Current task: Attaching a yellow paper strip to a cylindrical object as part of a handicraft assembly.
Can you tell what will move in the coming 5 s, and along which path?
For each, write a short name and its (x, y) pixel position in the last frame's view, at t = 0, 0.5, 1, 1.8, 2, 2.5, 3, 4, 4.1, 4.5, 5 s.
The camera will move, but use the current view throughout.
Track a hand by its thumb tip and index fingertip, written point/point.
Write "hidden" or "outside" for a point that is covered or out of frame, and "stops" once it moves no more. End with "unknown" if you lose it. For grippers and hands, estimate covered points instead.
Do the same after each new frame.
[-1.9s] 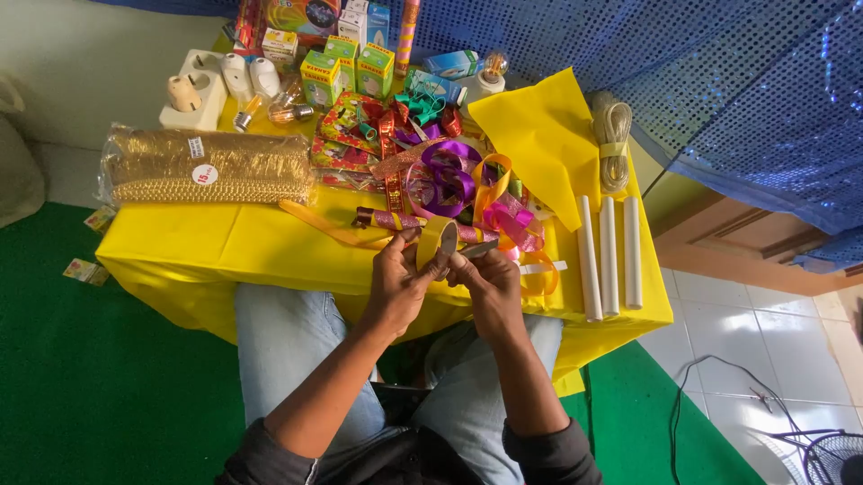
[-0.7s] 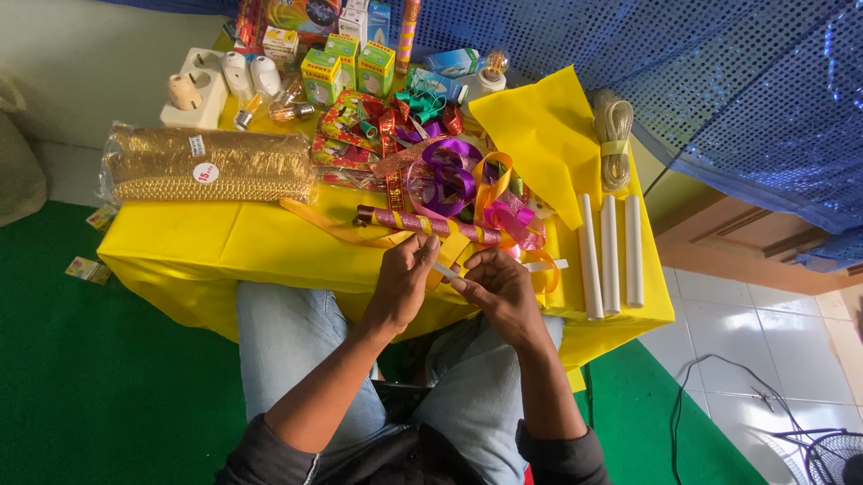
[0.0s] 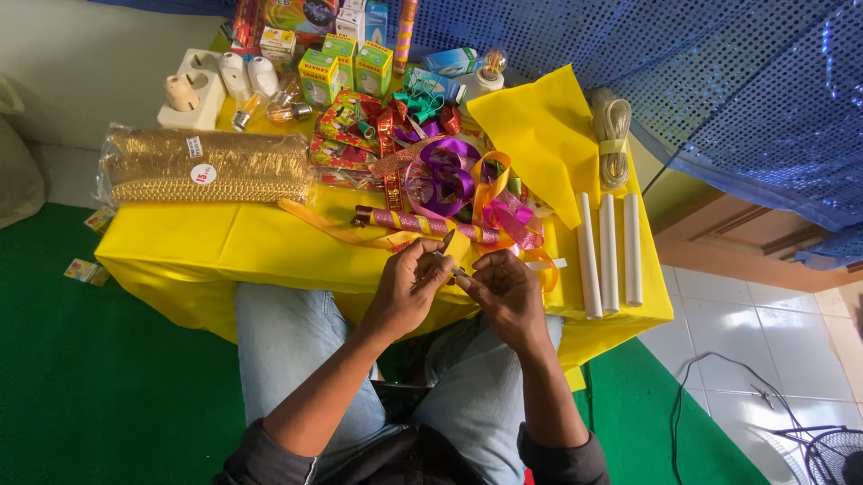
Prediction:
yellow tape roll: (452, 252) (451, 246) (451, 247) (455, 251) (453, 246) (439, 238) (380, 175) (397, 166) stops
small craft knife: (460, 273) (461, 272) (465, 277) (460, 280) (459, 278) (476, 268) (504, 268) stops
small piece of yellow-backed tape: hidden hidden hidden hidden hidden hidden (367, 159) (388, 151) (377, 144) (332, 103) (307, 68)
left hand: (457, 260)/(454, 256) (452, 262)/(451, 251) (455, 265)/(453, 252) (463, 272)/(462, 268) (459, 265)/(459, 263) (442, 255)/(445, 248) (378, 194)/(378, 172) (394, 152)/(391, 143) (383, 138)/(378, 138) (336, 104)/(335, 103) (307, 70)/(309, 66)
right hand: (462, 283)/(472, 266) (463, 278)/(467, 270) (470, 285)/(468, 291) (460, 284)/(456, 298) (461, 282)/(454, 301) (479, 277)/(470, 293) (508, 279)/(496, 289) (510, 285)/(497, 296) stops

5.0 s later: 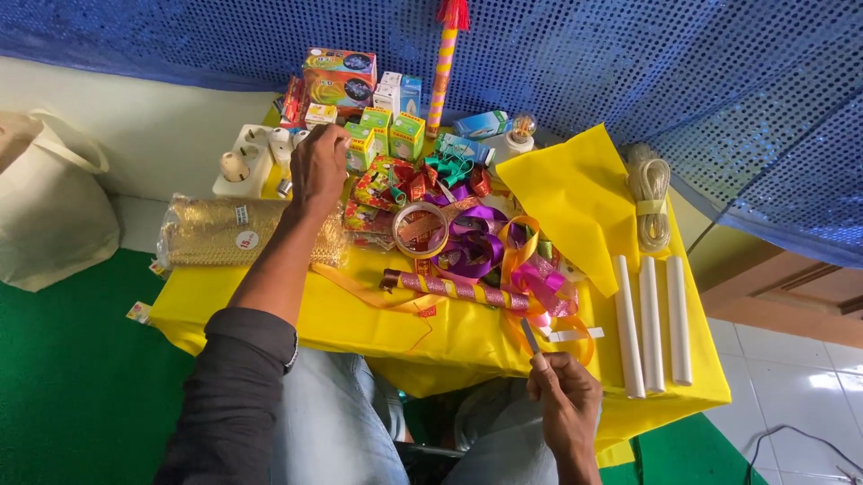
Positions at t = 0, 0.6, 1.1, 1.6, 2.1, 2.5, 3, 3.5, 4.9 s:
yellow tape roll: (421, 230) (421, 230) (421, 230) (421, 230) (421, 230) (421, 230) (425, 229) (445, 254) (455, 319)
small craft knife: (533, 344) (529, 342) (530, 344) (528, 343) (525, 340) (528, 345) (517, 349) (518, 337) (488, 297)
left hand: (345, 143)/(347, 139) (345, 141)/(350, 141) (342, 143)/(351, 143) (343, 140)/(353, 146) (342, 159)/(356, 144) (357, 162)/(358, 138) (441, 262)/(441, 241) (442, 274)/(448, 241) (462, 339)/(469, 320)
right hand: (538, 354)/(528, 370) (534, 350)/(522, 366) (536, 351)/(524, 365) (535, 350)/(523, 366) (531, 349)/(523, 371) (533, 353)/(522, 368) (524, 358)/(511, 370) (528, 355)/(513, 364) (489, 310)/(477, 313)

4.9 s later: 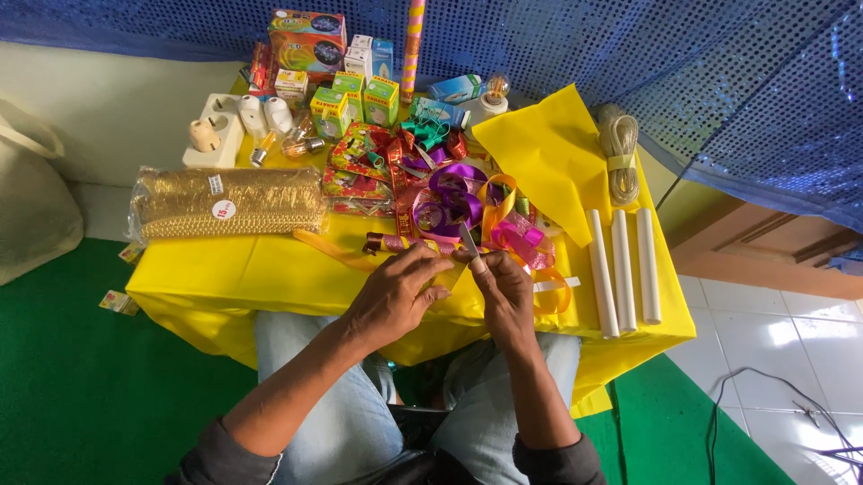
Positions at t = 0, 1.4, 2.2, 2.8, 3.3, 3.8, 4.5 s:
yellow tape roll: (440, 273) (432, 290) (431, 285) (425, 289) (440, 280) (443, 279) (449, 281)
small craft knife: (471, 248) (440, 214) (441, 212) (442, 212) (464, 219) (459, 294) (460, 295)
left hand: (447, 290)/(453, 272) (444, 297)/(439, 301) (451, 290)/(448, 288) (440, 297)/(436, 284) (451, 300)/(444, 261) (444, 307)/(446, 268) (447, 314)/(456, 276)
right hand: (471, 260)/(461, 264) (445, 224)/(439, 233) (450, 222)/(445, 231) (447, 223)/(443, 232) (469, 224)/(462, 231) (471, 307)/(468, 305) (475, 302)/(471, 309)

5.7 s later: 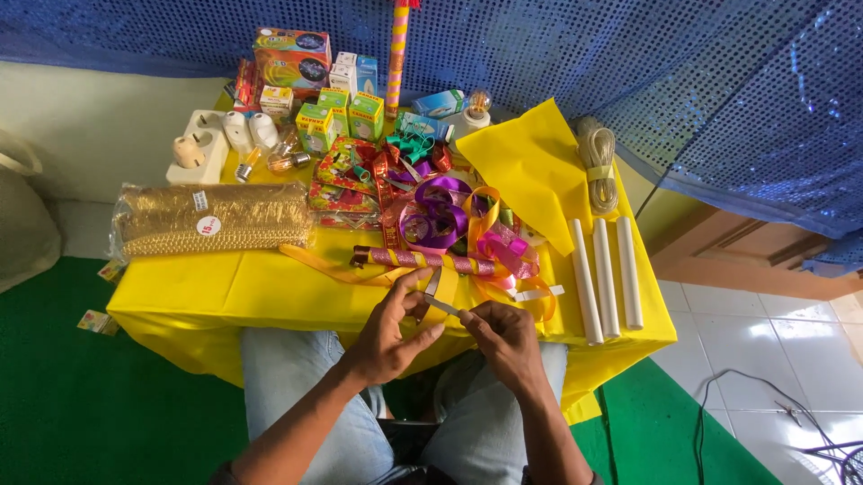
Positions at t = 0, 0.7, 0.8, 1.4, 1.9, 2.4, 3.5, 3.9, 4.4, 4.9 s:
yellow tape roll: (440, 294) (447, 288) (448, 285) (451, 289) (448, 288) (448, 290) (444, 282) (437, 283) (353, 210) (343, 182)
small craft knife: (449, 309) (452, 312) (453, 309) (454, 313) (455, 316) (460, 320) (450, 314) (471, 299) (507, 281) (527, 253)
small piece of yellow-backed tape: hidden hidden hidden hidden hidden hidden hidden hidden (338, 207) (333, 174)
left hand: (445, 328)/(442, 273) (451, 305)/(450, 302) (451, 305)/(455, 301) (452, 304)/(452, 304) (455, 304)/(461, 303) (458, 309)/(463, 301) (452, 302)/(456, 294) (448, 301)/(453, 280) (370, 233)/(365, 212) (373, 203)/(372, 184)
right hand: (463, 313)/(459, 322) (461, 318)/(457, 331) (464, 317)/(458, 326) (461, 319)/(455, 333) (457, 316)/(453, 330) (466, 318)/(461, 332) (458, 316)/(448, 334) (482, 310)/(471, 319) (518, 295)/(508, 304) (539, 261)/(535, 268)

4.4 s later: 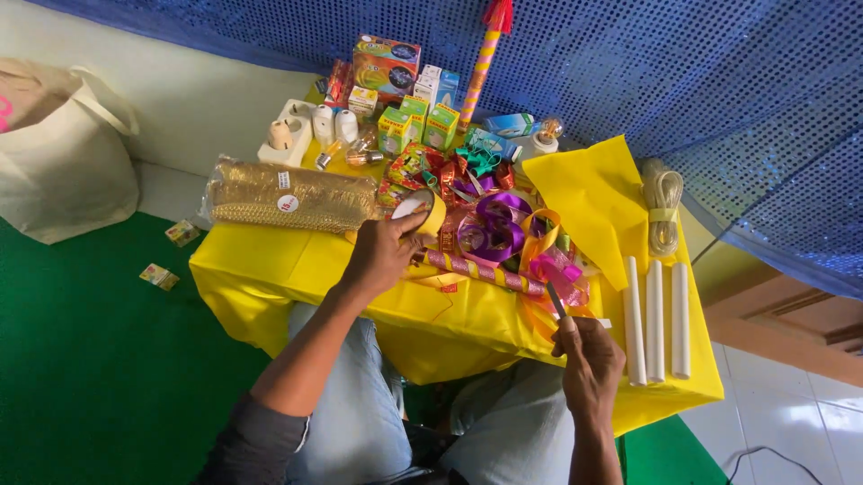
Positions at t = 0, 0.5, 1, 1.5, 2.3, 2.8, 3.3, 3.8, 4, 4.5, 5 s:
yellow tape roll: (422, 213) (412, 186) stops
small craft knife: (558, 306) (581, 282) (599, 292) (592, 296) (593, 311) stops
small piece of yellow-backed tape: (407, 207) (404, 176) (402, 174) (405, 172) (469, 295) (477, 306) (521, 303) (532, 306) (534, 307) (532, 305) (542, 301)
left hand: (432, 237)/(430, 216) (435, 209)/(437, 191) (396, 184)/(396, 177) (398, 184)/(397, 182) (471, 293)/(475, 282) (485, 309)/(487, 297) (418, 265)/(411, 251) (412, 269)/(409, 245) (411, 268)/(410, 245) (409, 266)/(410, 245) (418, 260)/(419, 242)
right hand: (568, 322)/(555, 329) (592, 293)/(586, 300) (609, 306)/(607, 304) (600, 311)/(590, 314) (478, 300)/(473, 291) (485, 310)/(474, 310) (525, 304)/(511, 306) (531, 300)/(525, 298) (534, 303)/(532, 293) (531, 300)/(525, 294) (544, 296)/(535, 295)

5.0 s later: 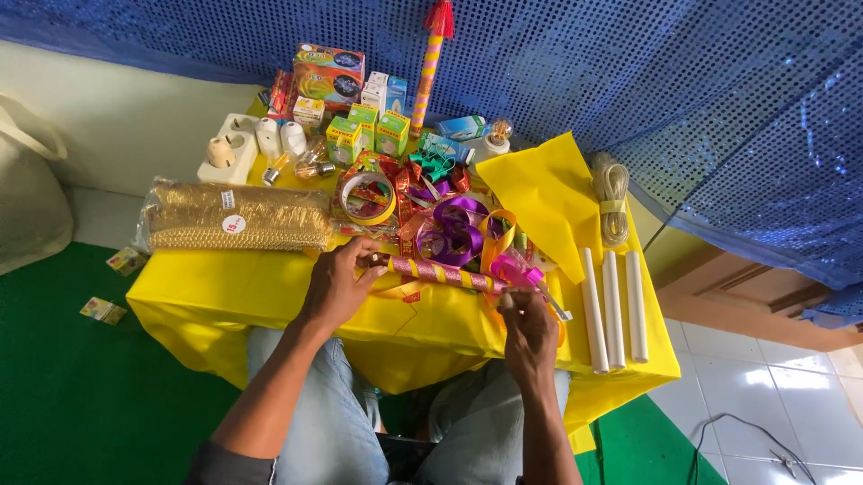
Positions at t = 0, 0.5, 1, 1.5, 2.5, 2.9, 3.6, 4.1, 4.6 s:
pink and yellow striped tube with dark end: (440, 273) (442, 274) (429, 280) (432, 278) (443, 272) (449, 251) (448, 232) (445, 248) (453, 249)
small piece of yellow-backed tape: (506, 300) (499, 269) (457, 256) (459, 257) hidden hidden hidden (499, 238) (501, 231)
left hand: (379, 271)/(379, 252) (396, 272)/(399, 254) (408, 290)/(411, 266) (421, 289)/(404, 261) (464, 294)/(448, 254) (477, 259)/(458, 227) (465, 212)/(464, 200) (431, 200)/(458, 201) (443, 202)/(463, 195)
right hand: (507, 296)/(498, 296) (498, 268)/(491, 270) (464, 257)/(458, 259) (469, 255)/(463, 255) (471, 252)/(456, 257) (477, 249)/(463, 249) (477, 241)/(469, 237) (514, 237)/(500, 239) (507, 236)/(500, 232)

